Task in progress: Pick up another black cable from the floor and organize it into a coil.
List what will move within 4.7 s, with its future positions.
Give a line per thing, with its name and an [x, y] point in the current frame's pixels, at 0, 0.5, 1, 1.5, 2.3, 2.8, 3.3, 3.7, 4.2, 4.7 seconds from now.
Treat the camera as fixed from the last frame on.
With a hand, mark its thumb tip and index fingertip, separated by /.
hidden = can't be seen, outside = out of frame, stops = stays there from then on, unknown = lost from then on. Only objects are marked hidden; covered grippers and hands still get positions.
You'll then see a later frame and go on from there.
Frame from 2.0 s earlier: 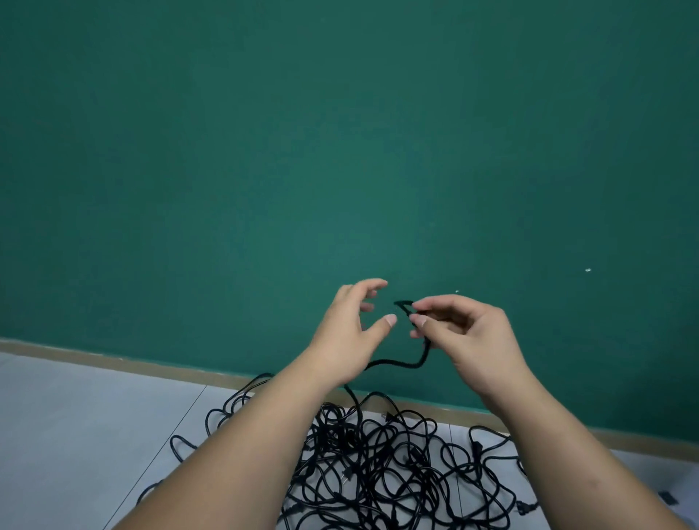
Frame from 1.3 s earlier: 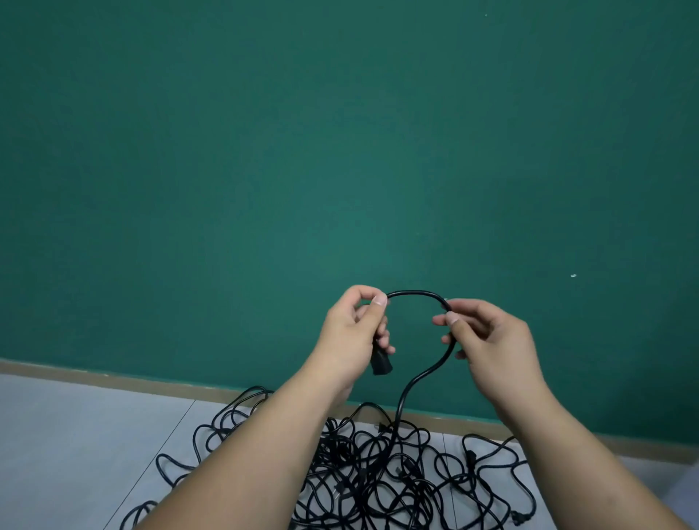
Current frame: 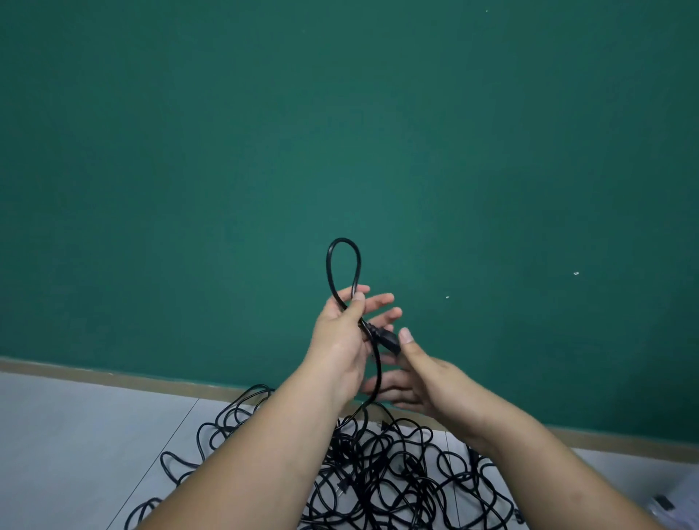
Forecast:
black power cable: [364, 325] [383, 326] [385, 334] [418, 302] [427, 361] [377, 355] [328, 326] [413, 321] [426, 321] [423, 311]
left hand: [362, 295]/[368, 291] [351, 309]/[360, 303] [397, 337]/[408, 350] [384, 309]/[386, 344] [422, 332]/[439, 373] [366, 302]/[380, 310] [280, 280]/[299, 283] [379, 292]/[401, 300] [430, 324]/[433, 324] [428, 340]/[438, 317]
right hand: [398, 333]/[369, 352] [424, 327]/[416, 320] [434, 312]/[426, 294] [440, 306]/[429, 335] [446, 301]/[439, 335] [399, 355]/[385, 388] [407, 348]/[401, 358] [462, 275]/[458, 267] [448, 296]/[444, 291] [439, 305]/[444, 291]

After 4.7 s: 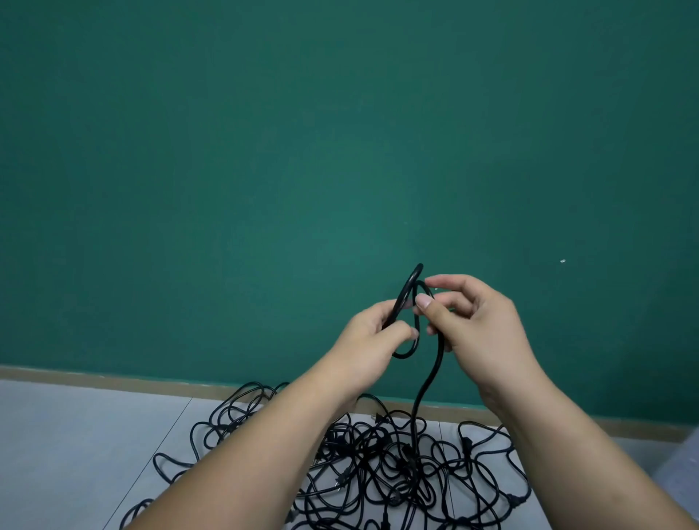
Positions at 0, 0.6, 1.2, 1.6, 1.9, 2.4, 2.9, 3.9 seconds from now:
black power cable: [407, 304] [408, 314] [413, 347] [386, 338] [408, 342] [396, 331] [324, 325] [400, 323]
left hand: [413, 333]/[423, 309] [413, 318]/[421, 350] [449, 397]/[442, 395] [412, 368]/[427, 361] [419, 318]/[437, 359] [418, 323]/[433, 347] [311, 270]/[320, 278] [424, 330]/[420, 344]
right hand: [422, 297]/[428, 283] [435, 288]/[431, 267] [435, 276]/[428, 312] [419, 300]/[421, 334] [427, 295]/[415, 309] [424, 294]/[410, 296] [365, 385]/[370, 414] [437, 283]/[431, 299]

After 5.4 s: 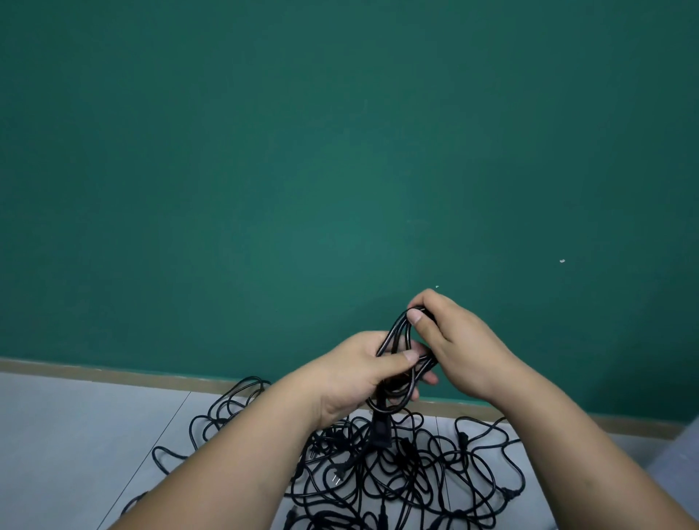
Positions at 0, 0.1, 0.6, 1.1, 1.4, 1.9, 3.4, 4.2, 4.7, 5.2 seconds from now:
black power cable: [398, 350] [396, 356] [328, 301] [266, 296] [328, 310] [375, 329] [393, 332] [333, 298] [405, 340] [388, 323]
left hand: [419, 352]/[428, 357] [422, 361]/[425, 375] [328, 272]/[334, 273] [267, 273]/[272, 274] [340, 298]/[349, 305] [382, 323]/[385, 335] [416, 337]/[414, 347] [341, 279]/[347, 298] [429, 354]/[418, 364] [401, 327]/[415, 339]
right hand: [412, 309]/[411, 318] [405, 312]/[403, 320] [374, 334]/[343, 382] [396, 314]/[395, 331] [417, 287]/[410, 298] [413, 291]/[408, 297] [415, 286]/[402, 288] [387, 322]/[380, 330] [408, 309]/[440, 305] [411, 301]/[418, 306]

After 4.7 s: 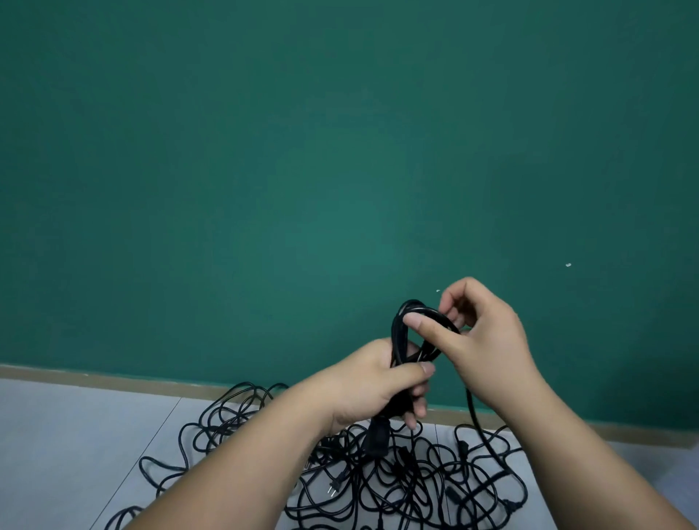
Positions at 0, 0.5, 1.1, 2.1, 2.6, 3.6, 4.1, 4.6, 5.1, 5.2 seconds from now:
black power cable: [406, 352] [388, 333] [390, 365] [408, 361] [300, 304] [376, 340] [390, 348] [339, 332] [404, 404] [413, 415]
left hand: [432, 366]/[421, 378] [402, 337]/[417, 350] [411, 382]/[402, 395] [430, 368]/[427, 386] [302, 282]/[313, 292] [386, 352]/[382, 362] [405, 367]/[397, 374] [350, 333]/[348, 327] [386, 408]/[388, 391] [403, 424]/[400, 401]
right hand: [409, 318]/[445, 314] [413, 309]/[421, 314] [397, 347]/[380, 303] [421, 301]/[410, 322] [389, 368]/[381, 375] [424, 319]/[422, 321] [411, 357]/[400, 367] [373, 374]/[375, 377] [387, 386]/[392, 381] [408, 387]/[416, 377]

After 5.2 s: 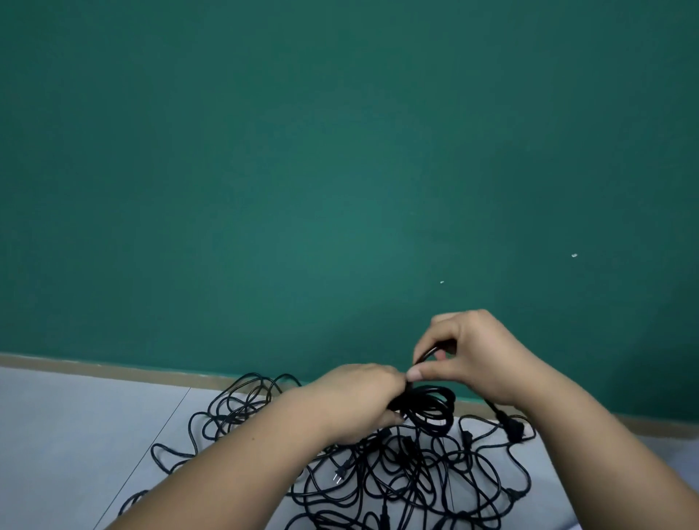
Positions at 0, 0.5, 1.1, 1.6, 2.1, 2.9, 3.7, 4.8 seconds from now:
black power cable: [415, 402] [375, 325] [402, 375] [408, 339] [366, 286] [392, 296] [401, 309] [357, 301]
left hand: [405, 411]/[403, 389] [380, 334]/[371, 317] [405, 394]/[389, 371] [415, 350]/[407, 337] [363, 284]/[360, 298] [381, 290]/[389, 303] [396, 303]/[406, 311] [343, 285]/[357, 300]
right hand: [409, 375]/[418, 365] [389, 353]/[383, 368] [403, 357]/[409, 358] [433, 336]/[424, 334] [433, 304]/[440, 291] [414, 302]/[391, 295] [430, 315]/[428, 272] [385, 341]/[390, 326]

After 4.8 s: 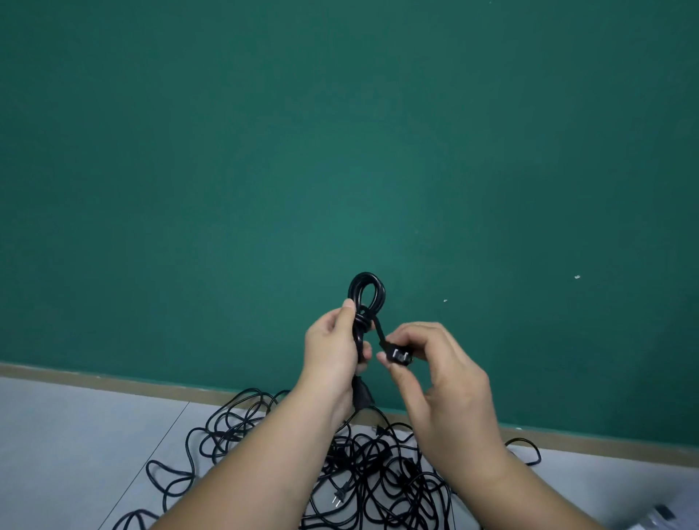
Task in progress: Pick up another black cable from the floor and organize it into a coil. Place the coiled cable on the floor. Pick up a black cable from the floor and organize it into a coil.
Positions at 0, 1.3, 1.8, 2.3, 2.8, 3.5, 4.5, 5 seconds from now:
black power cable: [364, 320] [474, 374] [542, 448] outside outside outside outside outside
left hand: [350, 303]/[362, 318] [498, 384]/[485, 371] [543, 464]/[524, 427] outside outside outside outside outside
right hand: [391, 362]/[397, 346] [493, 326]/[485, 345] [551, 406]/[560, 448] outside outside outside outside outside

